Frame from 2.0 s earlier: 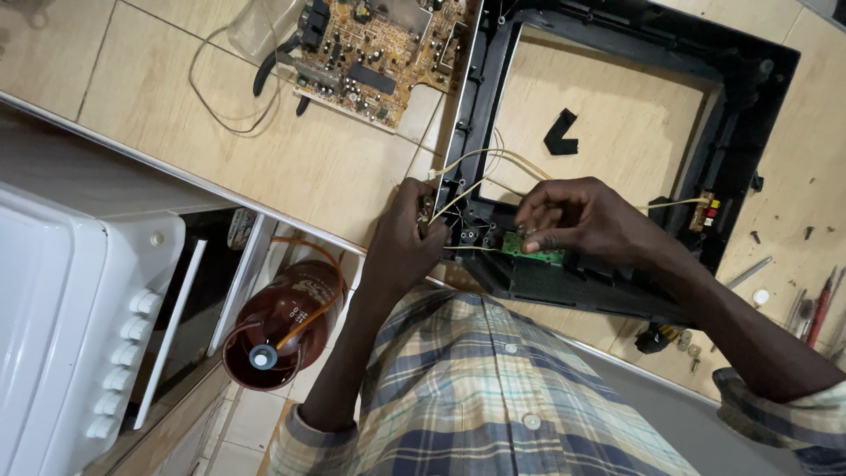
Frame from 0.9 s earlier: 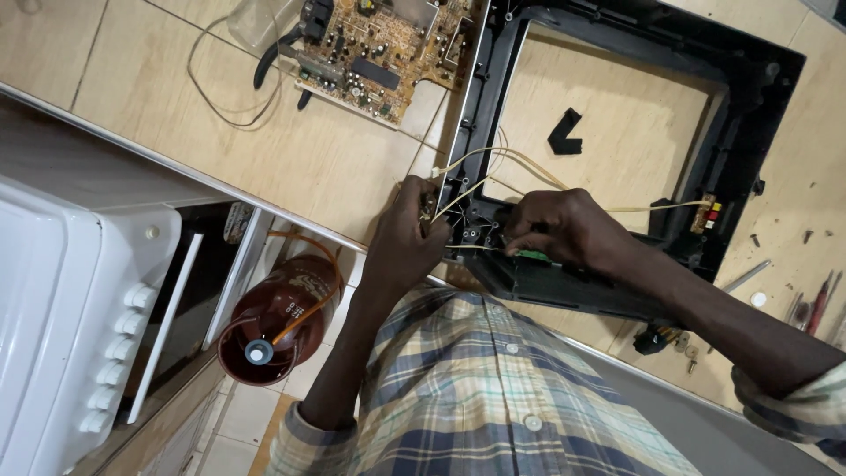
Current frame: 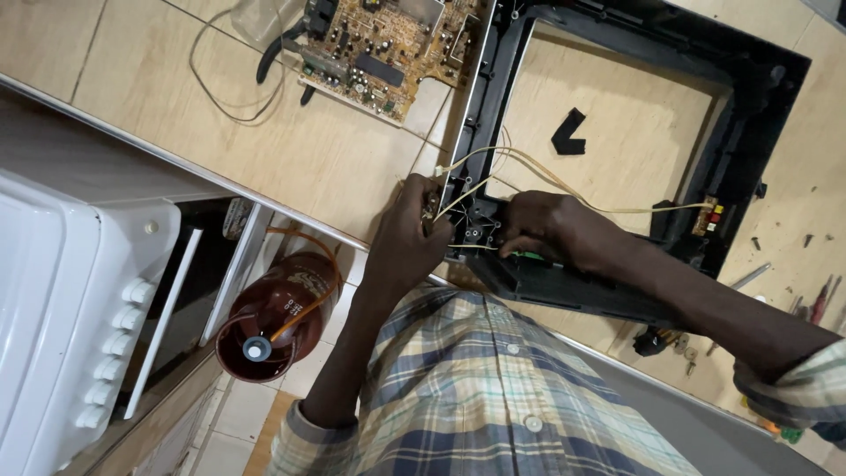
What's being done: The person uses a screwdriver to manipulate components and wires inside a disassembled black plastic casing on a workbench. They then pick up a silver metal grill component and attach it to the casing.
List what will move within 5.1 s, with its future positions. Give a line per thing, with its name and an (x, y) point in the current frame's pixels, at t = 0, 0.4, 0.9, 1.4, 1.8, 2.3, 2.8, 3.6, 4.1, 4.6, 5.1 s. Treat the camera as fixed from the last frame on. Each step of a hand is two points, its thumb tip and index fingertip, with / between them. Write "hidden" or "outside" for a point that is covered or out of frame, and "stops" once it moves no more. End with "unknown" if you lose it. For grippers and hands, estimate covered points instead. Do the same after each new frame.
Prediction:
left hand: (446, 219)/(440, 194) (448, 218)/(441, 196) (446, 219)/(440, 193) (446, 217)/(441, 191) (448, 217)/(442, 194) (449, 222)/(443, 196) (448, 222)/(442, 195) (448, 223)/(441, 196) (449, 222)/(443, 196) (454, 233)/(439, 245) (476, 252)/(458, 266)
right hand: (496, 252)/(503, 249) (501, 245)/(504, 240) (513, 241)/(511, 241) (509, 251)/(513, 246) (509, 242)/(513, 222) (501, 243)/(512, 229) (503, 246)/(517, 226) (526, 233)/(522, 218) (519, 230)/(510, 222) (522, 231)/(508, 226) (520, 230)/(515, 219)

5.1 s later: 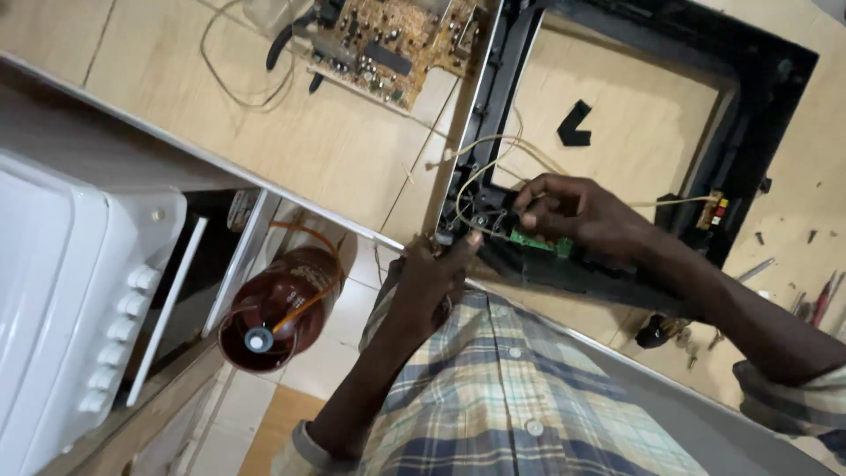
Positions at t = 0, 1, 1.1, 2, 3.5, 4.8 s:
black and silver plastic TV casing: (624, 153) (648, 150) stops
left hand: (482, 239)/(464, 254) (472, 241)/(481, 252) (475, 242)/(484, 249) (476, 243)/(486, 257) stops
right hand: (527, 218)/(521, 208) (535, 235)/(530, 228) (532, 238)/(528, 231) (545, 237)/(534, 233) (526, 222)/(529, 222) (590, 211)/(578, 201)

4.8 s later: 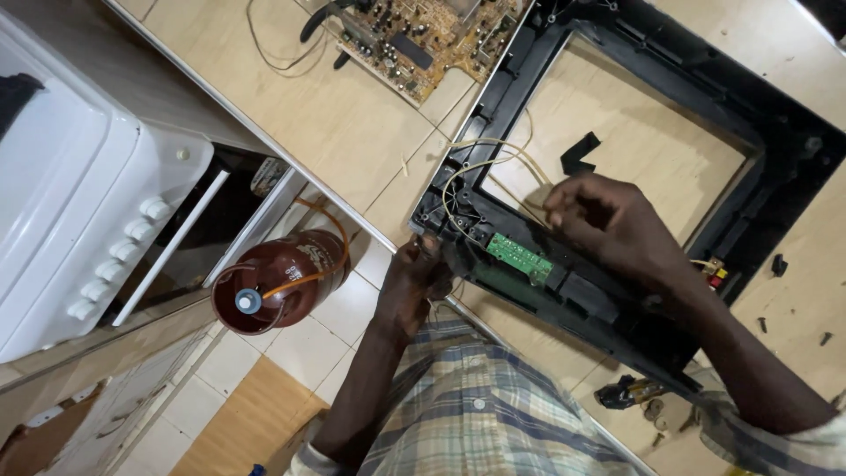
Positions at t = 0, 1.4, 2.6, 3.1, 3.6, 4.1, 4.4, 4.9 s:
right hand: (552, 225)/(544, 213) (556, 245)/(546, 231) (503, 230)/(498, 214) (498, 242)/(495, 236) (494, 246)/(493, 231) (487, 245)/(489, 232) (491, 243)/(492, 233) (486, 238)/(479, 230)

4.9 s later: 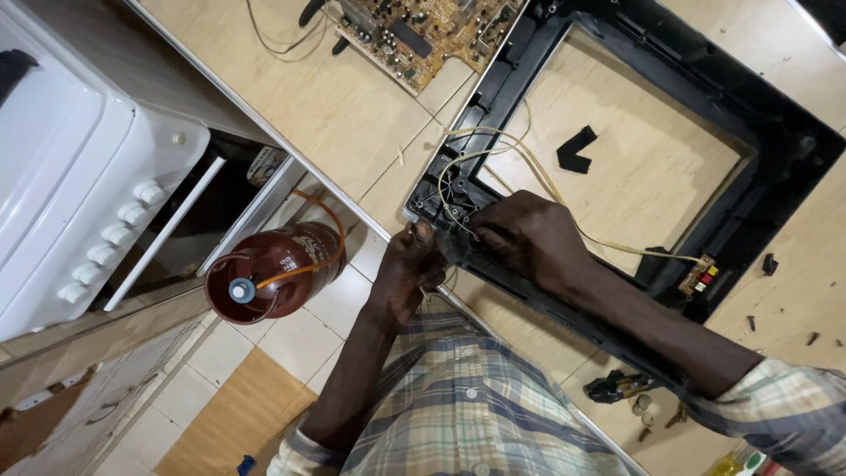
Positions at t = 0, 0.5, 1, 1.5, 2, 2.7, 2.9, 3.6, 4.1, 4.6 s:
right hand: (479, 231)/(472, 222) (486, 237)/(481, 225) (476, 234)/(477, 232) (514, 224)/(520, 217) (516, 215)/(503, 206) (513, 213)/(503, 213) (514, 209)/(506, 217) (504, 212)/(505, 221) (470, 224)/(484, 220) (479, 231)/(479, 225)

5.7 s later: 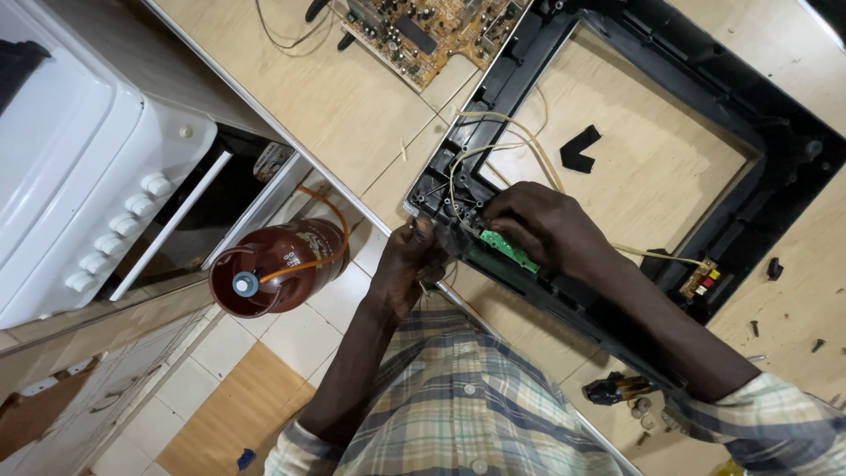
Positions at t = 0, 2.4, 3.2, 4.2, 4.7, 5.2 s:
black and silver plastic TV casing: (629, 165) outside outside outside outside outside
small clear plastic piece: hidden hidden hidden (707, 351) (717, 386) (714, 381)
left hand: (426, 215)/(441, 236) outside/(746, 128) (616, 260)/(615, 104) (604, 316)/(620, 140) (609, 348)/(629, 180) (608, 340)/(634, 173)
right hand: (487, 224)/(483, 218) outside unknown

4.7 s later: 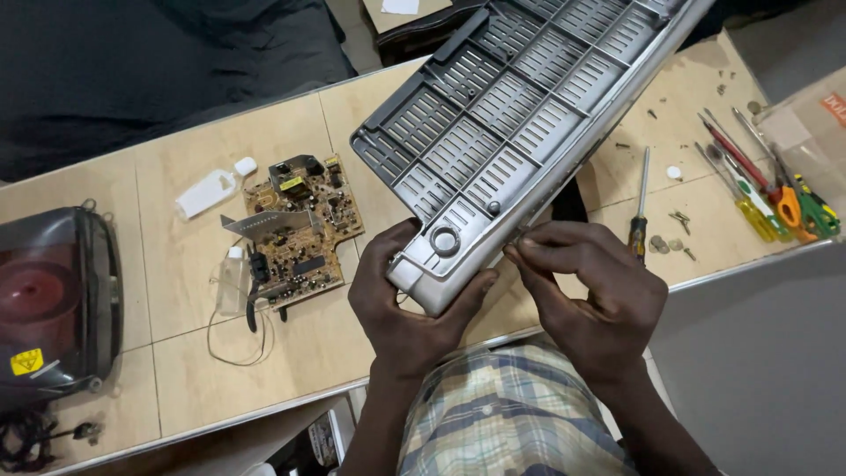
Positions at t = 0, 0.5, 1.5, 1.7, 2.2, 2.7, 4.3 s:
black and silver plastic TV casing: (522, 139) (517, 148) (497, 155) (498, 158) (501, 157) (507, 157) (561, 114)
small clear plastic piece: (514, 242) (511, 242) (514, 241) (514, 242) (517, 246) (526, 256) (599, 235)
left hand: (489, 274)/(415, 234) (485, 273)/(413, 231) (481, 283)/(403, 241) (483, 287)/(404, 245) (484, 291)/(410, 246) (488, 292)/(416, 248) (457, 243)/(398, 183)
right hand: (511, 251)/(526, 251) (509, 248)/(522, 247) (510, 257)/(517, 253) (511, 263)/(515, 260) (508, 268)/(529, 257) (537, 266)/(543, 255) (619, 218)/(596, 261)

